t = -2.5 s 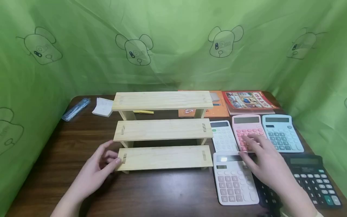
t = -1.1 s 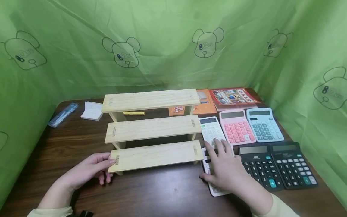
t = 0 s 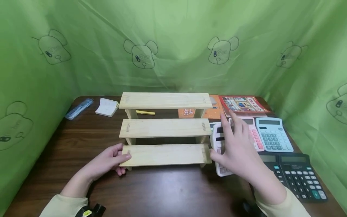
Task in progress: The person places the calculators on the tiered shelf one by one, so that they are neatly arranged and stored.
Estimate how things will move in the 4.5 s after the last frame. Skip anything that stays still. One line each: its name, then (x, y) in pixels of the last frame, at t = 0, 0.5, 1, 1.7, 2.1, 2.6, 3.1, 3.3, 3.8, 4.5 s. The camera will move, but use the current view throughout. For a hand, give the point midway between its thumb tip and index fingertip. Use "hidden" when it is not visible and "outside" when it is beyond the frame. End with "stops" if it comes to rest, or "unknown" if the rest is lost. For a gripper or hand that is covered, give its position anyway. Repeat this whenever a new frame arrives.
white calculator with mauve keys: (229, 149) (209, 122) (202, 111) (195, 105) (193, 104) (176, 98) (158, 97) (154, 96) (148, 94) (147, 94)
right hand: (216, 132) (195, 107) (190, 98) (182, 100) (183, 104) (173, 109) (167, 111) (164, 112) (161, 113) (167, 110)

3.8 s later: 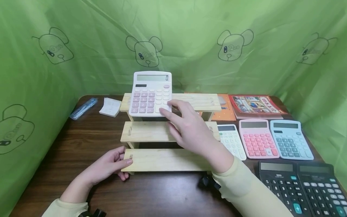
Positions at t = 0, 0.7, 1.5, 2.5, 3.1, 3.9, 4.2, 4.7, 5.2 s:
small white calculator with green key: (230, 142) (230, 142) (230, 142) (230, 141) (230, 143) (229, 141) (231, 139) (233, 127) (238, 112)
right hand: (163, 117) (170, 114) (217, 122) (221, 140) (217, 141) (216, 135) (219, 134) (226, 122) (233, 111)

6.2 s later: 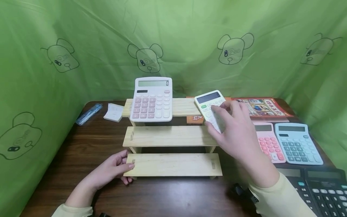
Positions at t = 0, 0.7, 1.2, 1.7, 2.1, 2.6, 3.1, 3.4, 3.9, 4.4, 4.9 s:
small white calculator with green key: (214, 111) (208, 110) (205, 107) (199, 106) (194, 105) (192, 105) stops
pink calculator: (266, 142) (266, 142) (266, 142) (266, 142) (266, 142) (266, 142) (266, 142) (266, 142) (266, 142) (263, 142) (257, 141)
right hand: (210, 115) (201, 124) (206, 122) (203, 121) (198, 123) (196, 124) (203, 123) (217, 124) (249, 125) (250, 135) (243, 136)

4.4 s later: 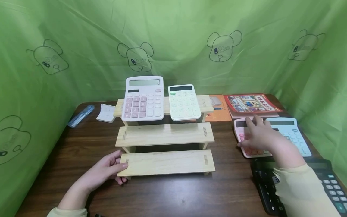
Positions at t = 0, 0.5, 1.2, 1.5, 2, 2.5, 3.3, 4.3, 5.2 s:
pink calculator: (254, 137) (248, 136) (239, 136) (236, 136) (235, 136) (234, 131) (216, 145) (199, 145) (197, 143)
right hand: (242, 131) (235, 132) (230, 131) (228, 132) (229, 131) (229, 124) (211, 145) (194, 150) (191, 156)

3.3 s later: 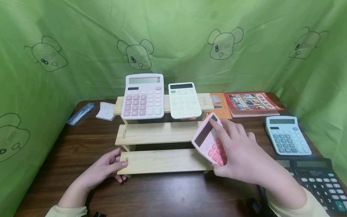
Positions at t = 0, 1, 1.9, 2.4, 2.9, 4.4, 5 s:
pink calculator: (216, 144) (200, 144) (197, 141) (193, 141) (183, 139) (150, 136) (144, 136)
right hand: (211, 144) (194, 148) (191, 154) (193, 156) (191, 150) (162, 149) (156, 148)

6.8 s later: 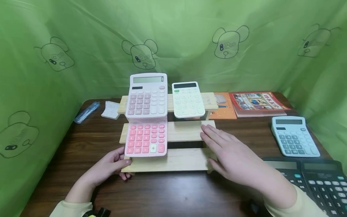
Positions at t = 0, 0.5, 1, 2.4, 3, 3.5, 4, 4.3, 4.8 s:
light blue calculator: (294, 136) (294, 136) (294, 136) (293, 135) (285, 133) (284, 133) (280, 133) (276, 132) (266, 130)
right hand: (205, 148) (212, 145) (228, 132) (287, 122) (279, 124) (278, 124) (273, 125) (269, 123) (258, 122)

